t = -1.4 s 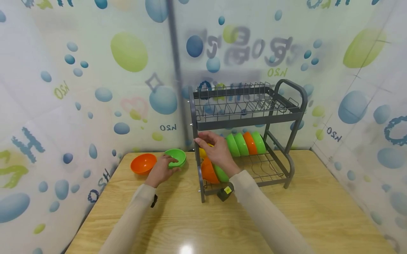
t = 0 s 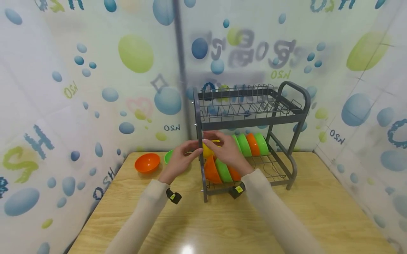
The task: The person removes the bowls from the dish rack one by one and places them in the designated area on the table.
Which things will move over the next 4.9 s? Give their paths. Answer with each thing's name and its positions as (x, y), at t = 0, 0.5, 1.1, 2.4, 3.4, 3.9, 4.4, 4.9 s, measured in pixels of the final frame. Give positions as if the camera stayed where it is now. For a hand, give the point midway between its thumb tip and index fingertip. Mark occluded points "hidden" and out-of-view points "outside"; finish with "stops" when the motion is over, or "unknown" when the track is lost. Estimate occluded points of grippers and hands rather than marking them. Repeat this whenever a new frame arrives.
orange plastic bowl: (234, 173) (234, 173) (234, 168) (235, 165) (236, 158) (232, 157) (229, 158) (222, 165)
left hand: (198, 146) (201, 147) (200, 147) (200, 148) (200, 148) (200, 147) (196, 150) (206, 172)
right hand: (200, 137) (221, 143) (231, 162) (237, 164) (239, 161) (236, 165) (232, 170) (229, 178)

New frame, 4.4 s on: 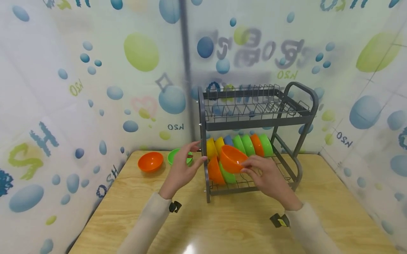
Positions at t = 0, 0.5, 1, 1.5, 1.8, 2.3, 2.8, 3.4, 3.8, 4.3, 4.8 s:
orange plastic bowl: (233, 159) (226, 166) (223, 172) (216, 175) (209, 172) (193, 162) (179, 154) (167, 148) (160, 147) (154, 150) (152, 155)
left hand: (200, 151) (211, 173) (212, 190) (207, 191) (202, 187) (186, 179) (175, 170) (162, 161) (156, 157) (151, 159) (150, 163)
right hand: (237, 171) (234, 179) (230, 186) (224, 187) (218, 181) (211, 165) (211, 151) (204, 139) (201, 137) stops

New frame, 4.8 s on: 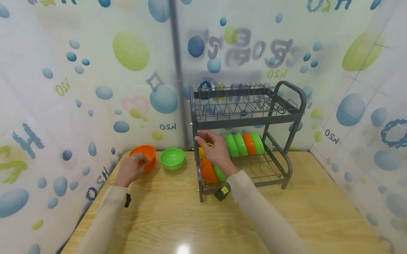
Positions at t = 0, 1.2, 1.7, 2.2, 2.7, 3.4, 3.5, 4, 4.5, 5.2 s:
left hand: (142, 163) (144, 167) (150, 164) (163, 156) (177, 146) (191, 133) (192, 133) (196, 137) stops
right hand: (193, 136) (193, 137) (193, 136) (193, 136) (194, 137) (201, 146) (203, 148) (216, 157) (217, 170) (220, 169)

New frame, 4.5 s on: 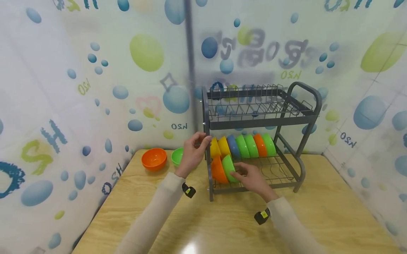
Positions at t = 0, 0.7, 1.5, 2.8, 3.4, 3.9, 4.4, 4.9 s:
green plastic bowl: (230, 169) (231, 168) (232, 162) (230, 161) (227, 162) (225, 169) (221, 171) (209, 167)
left hand: (208, 138) (208, 138) (208, 138) (205, 139) (211, 165) (215, 184) (212, 186) (201, 182)
right hand: (227, 170) (231, 169) (235, 162) (236, 170) (235, 173) (233, 178) (229, 180) (220, 172)

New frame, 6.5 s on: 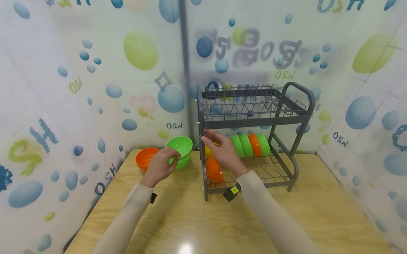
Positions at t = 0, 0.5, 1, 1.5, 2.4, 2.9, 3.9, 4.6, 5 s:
green plastic bowl: (179, 147) (178, 149) (179, 151) (179, 154) (179, 153) (171, 154) stops
left hand: (176, 159) (175, 159) (176, 160) (178, 162) (181, 158) (188, 149) (200, 130) stops
right hand: (199, 135) (199, 135) (198, 136) (198, 135) (198, 136) (200, 136) (213, 156) (212, 170) (212, 170)

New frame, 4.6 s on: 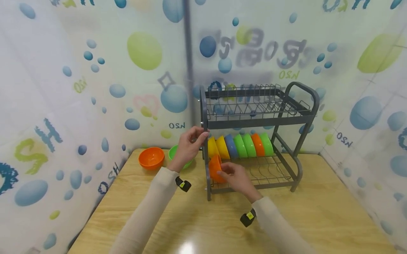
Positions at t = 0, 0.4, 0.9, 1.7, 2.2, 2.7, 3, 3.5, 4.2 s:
orange plastic bowl: (216, 170) (216, 169) (219, 169) (222, 163) (222, 162) (227, 161) (229, 162) (227, 169) (225, 177)
left hand: (204, 133) (204, 133) (204, 133) (204, 134) (204, 134) (204, 134) (202, 138) (214, 172) (216, 194)
right hand: (214, 170) (215, 170) (221, 166) (226, 162) (225, 166) (232, 169) (235, 171) (236, 179) (235, 186)

